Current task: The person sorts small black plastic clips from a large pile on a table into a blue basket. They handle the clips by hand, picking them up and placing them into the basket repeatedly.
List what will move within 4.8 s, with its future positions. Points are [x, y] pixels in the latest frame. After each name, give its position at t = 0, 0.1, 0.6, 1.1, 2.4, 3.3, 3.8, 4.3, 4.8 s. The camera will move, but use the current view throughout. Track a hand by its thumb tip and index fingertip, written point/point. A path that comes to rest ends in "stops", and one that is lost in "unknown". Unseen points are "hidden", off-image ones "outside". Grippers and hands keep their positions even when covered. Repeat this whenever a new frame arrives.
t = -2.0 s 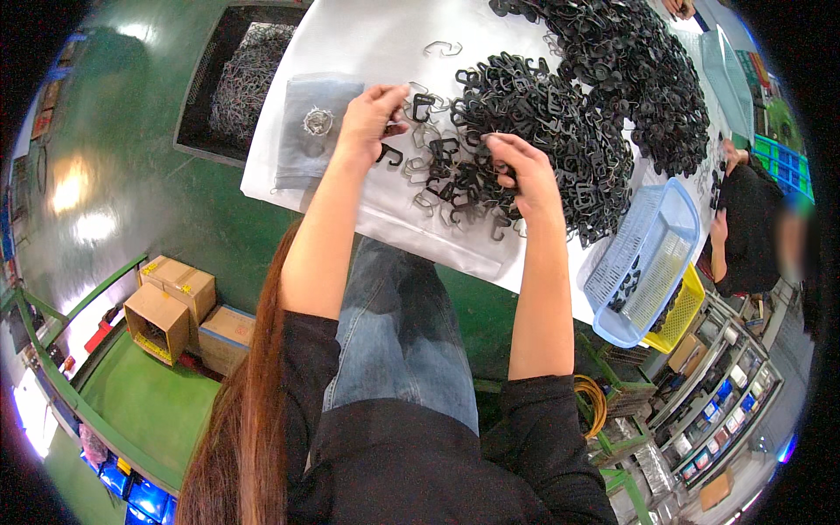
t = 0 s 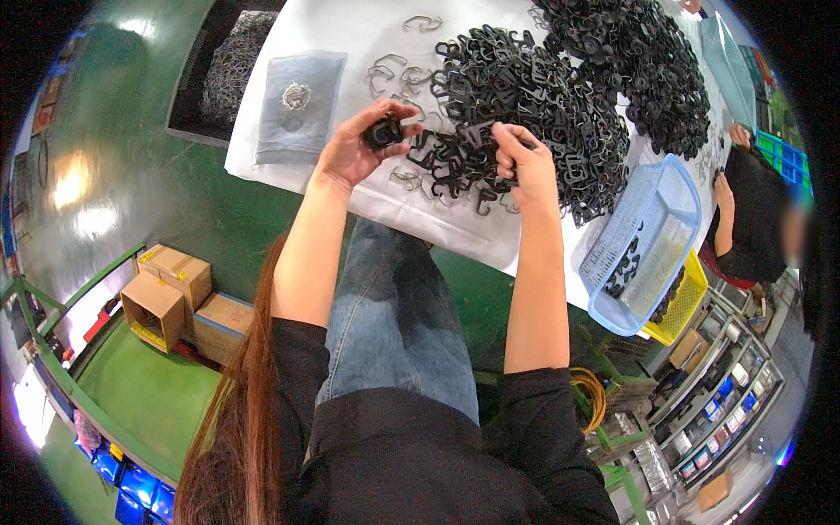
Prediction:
handful of black plastic clips: [517, 155] [527, 163] [452, 140] [481, 141] [484, 158] [626, 264] hidden hidden hidden
handful of black plastic clips: [383, 133] [395, 118] [376, 98] [387, 91] [365, 82] [359, 86] [365, 94] [371, 101] [373, 105]
handful of black plastic clips: hidden hidden hidden hidden hidden hidden hidden [411, 67] [443, 104]
left hand: [392, 106]/[402, 107] [425, 118]/[420, 116] [402, 106]/[393, 97] [397, 100]/[384, 83] [384, 81]/[364, 69] [374, 82]/[353, 75] [380, 80]/[367, 73] [383, 107]/[366, 95] [397, 117]/[382, 101]
right hand: [500, 129]/[500, 132] [536, 136]/[527, 135] [431, 136]/[455, 138] [454, 129]/[461, 136] [462, 156]/[468, 158] [630, 256]/[639, 258] [434, 161]/[465, 135] [403, 76]/[414, 59] [436, 112]/[445, 97]

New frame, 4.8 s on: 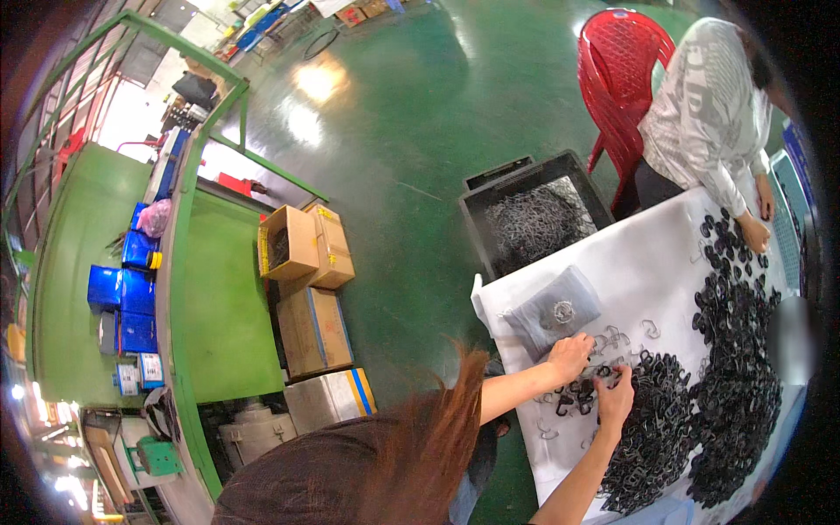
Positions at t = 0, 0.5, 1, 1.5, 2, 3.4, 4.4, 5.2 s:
handful of black plastic clips: [582, 347] [580, 349] [578, 352] [576, 357] [574, 363] [605, 485] hidden hidden
handful of black plastic clips: [610, 378] [624, 397] [584, 379] [603, 423] [593, 429] outside hidden hidden
left hand: [582, 362]/[585, 345] [578, 365]/[578, 349] [584, 360]/[576, 339] [573, 396]/[578, 370] [577, 378]/[577, 365] [619, 502]/[620, 495] [618, 457]/[632, 452] [551, 375]/[558, 359]
right hand: [602, 379]/[615, 375] [626, 382]/[624, 381] [576, 379]/[593, 378] [599, 411]/[599, 416] [602, 412]/[599, 410] outside [590, 476]/[596, 474] [578, 367]/[595, 356]

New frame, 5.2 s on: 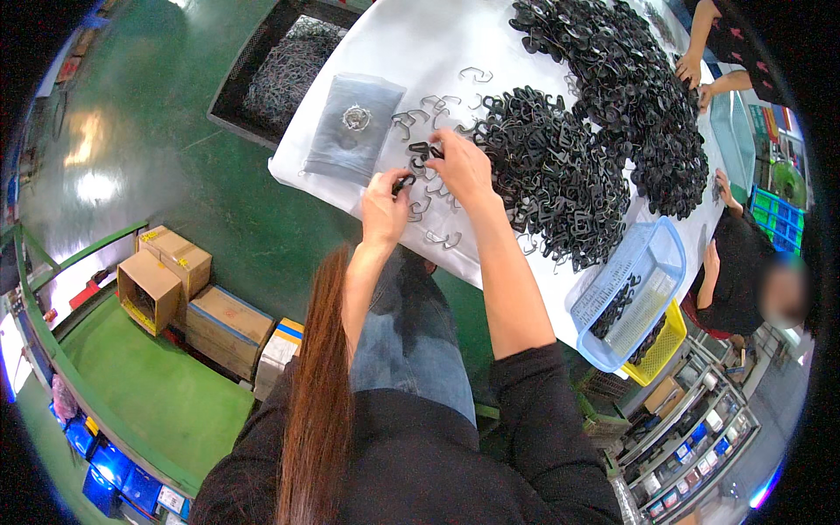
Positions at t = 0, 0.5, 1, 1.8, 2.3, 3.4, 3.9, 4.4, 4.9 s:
handful of black plastic clips: [402, 184] [414, 174] [431, 265] [431, 214] [431, 212] hidden hidden hidden [441, 162]
handful of black plastic clips: hidden hidden hidden hidden hidden [554, 209] [555, 227] [509, 210] [525, 193]
left hand: [408, 190]/[402, 170] [380, 154]/[411, 159] [442, 247]/[447, 259] [438, 187]/[438, 204] [439, 186]/[441, 193] [499, 176]/[485, 164] [479, 169]/[468, 152] [469, 153]/[462, 145] [451, 130]/[461, 146]
right hand: [429, 164]/[439, 142] [419, 185]/[430, 166] [483, 249]/[509, 236] [478, 193]/[497, 179] [489, 170]/[492, 151] [551, 208]/[554, 201] [557, 223]/[557, 212] [504, 205]/[511, 205] [509, 185]/[516, 187]

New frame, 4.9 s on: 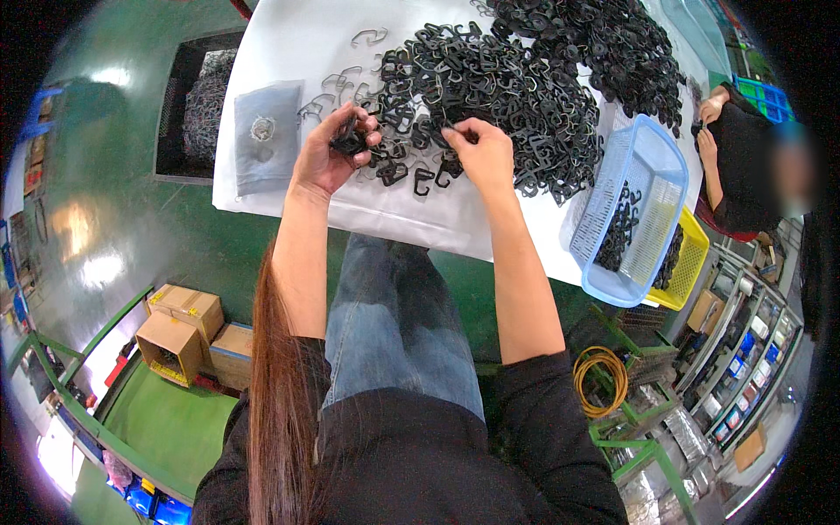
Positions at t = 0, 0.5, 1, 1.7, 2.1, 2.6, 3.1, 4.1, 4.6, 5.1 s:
handful of black plastic clips: [349, 138] [419, 124] [361, 125] hidden hidden [353, 137] [373, 133] hidden hidden hidden
handful of black plastic clips: [469, 136] [475, 168] [486, 165] [442, 76] [484, 133] [431, 124] [509, 173] [636, 216] hidden hidden
handful of black plastic clips: hidden hidden hidden hidden hidden hidden hidden hidden [343, 183] [351, 141]
left hand: [347, 102]/[365, 113] [433, 121]/[417, 114] [387, 112]/[383, 124] [429, 144]/[410, 130] [398, 116]/[383, 118] [365, 106]/[379, 105] [384, 119]/[396, 97] [411, 179]/[403, 168] [357, 180]/[351, 168] [359, 141]/[347, 132]
right hand: [447, 134]/[457, 133] [454, 169]/[469, 152] [472, 156]/[475, 150] [432, 84]/[449, 83] [470, 107]/[467, 113] [423, 131]/[429, 120] [495, 153]/[492, 149] [631, 206]/[656, 208] [375, 161]/[379, 145] [440, 125]/[446, 117]

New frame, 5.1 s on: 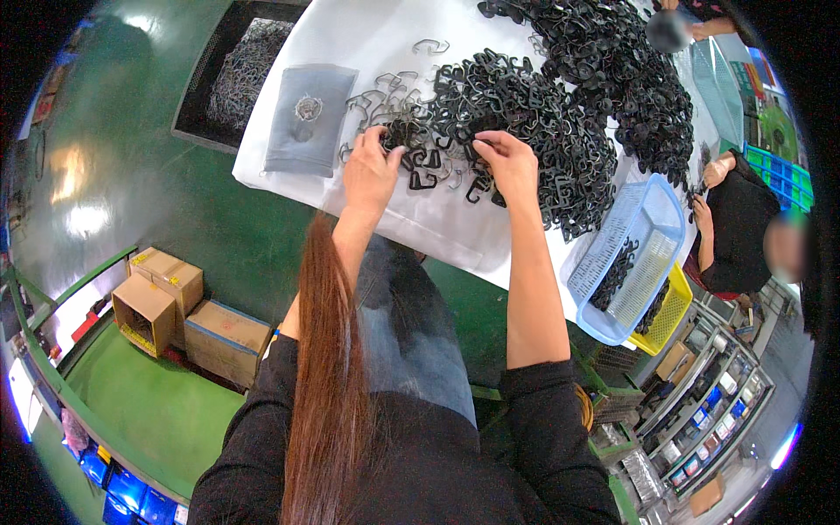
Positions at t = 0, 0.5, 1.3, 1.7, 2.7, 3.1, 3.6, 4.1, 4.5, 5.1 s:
handful of black plastic clips: [388, 142] [374, 152] [384, 164] [388, 170] [378, 125] [379, 139] [414, 121] [396, 119] [378, 131] [392, 151]
handful of black plastic clips: [483, 148] [453, 124] [497, 180] [503, 177] [521, 168] [525, 173] [530, 179] [472, 129] [446, 124] [410, 119]
left hand: [397, 144]/[387, 132] [383, 127]/[392, 134] [409, 171]/[403, 150] [407, 151]/[412, 140] [368, 95]/[384, 103] [388, 119]/[396, 114] [419, 129]/[415, 113] [424, 121]/[417, 117] [394, 129]/[381, 119] [405, 154]/[390, 144]
right hand: [478, 147]/[483, 140] [444, 126]/[460, 131] [483, 166]/[486, 150] [448, 126]/[464, 133] [512, 137]/[504, 136] [445, 146]/[454, 138] [528, 152]/[521, 148] [457, 132]/[457, 127] [419, 142]/[431, 125] [416, 126]/[420, 108]

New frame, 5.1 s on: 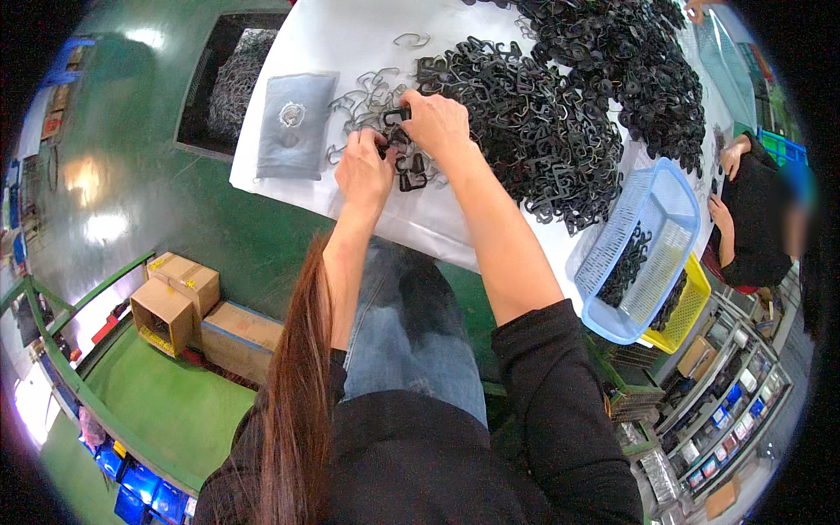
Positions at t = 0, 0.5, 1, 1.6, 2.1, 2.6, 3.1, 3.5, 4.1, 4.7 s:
handful of black plastic clips: [382, 150] [361, 142] [452, 162] [629, 274] hidden hidden hidden hidden hidden hidden
handful of black plastic clips: [399, 115] [528, 195] [620, 277] hidden hidden hidden hidden hidden hidden hidden
handful of black plastic clips: hidden hidden hidden hidden [373, 142] [369, 121] [406, 150] [407, 149] [397, 149] [412, 136]
handful of black plastic clips: hidden hidden hidden hidden hidden [465, 169] [505, 197] [460, 177] [464, 176] [479, 162]
left hand: [396, 151]/[380, 143] [387, 138]/[386, 135] [474, 142]/[475, 137] [642, 298]/[630, 261] [378, 149]/[371, 133] [376, 125]/[370, 120] [410, 151]/[404, 144] [411, 155]/[405, 140] [401, 153]/[392, 139] [414, 153]/[397, 138]
right hand: [405, 122]/[408, 104] [445, 130]/[453, 127] [629, 253]/[623, 255] [637, 303]/[639, 303] [419, 192]/[440, 181] [455, 167]/[462, 152] [508, 180]/[505, 181] [448, 174]/[467, 171] [455, 179]/[475, 168] [482, 164]/[486, 160]

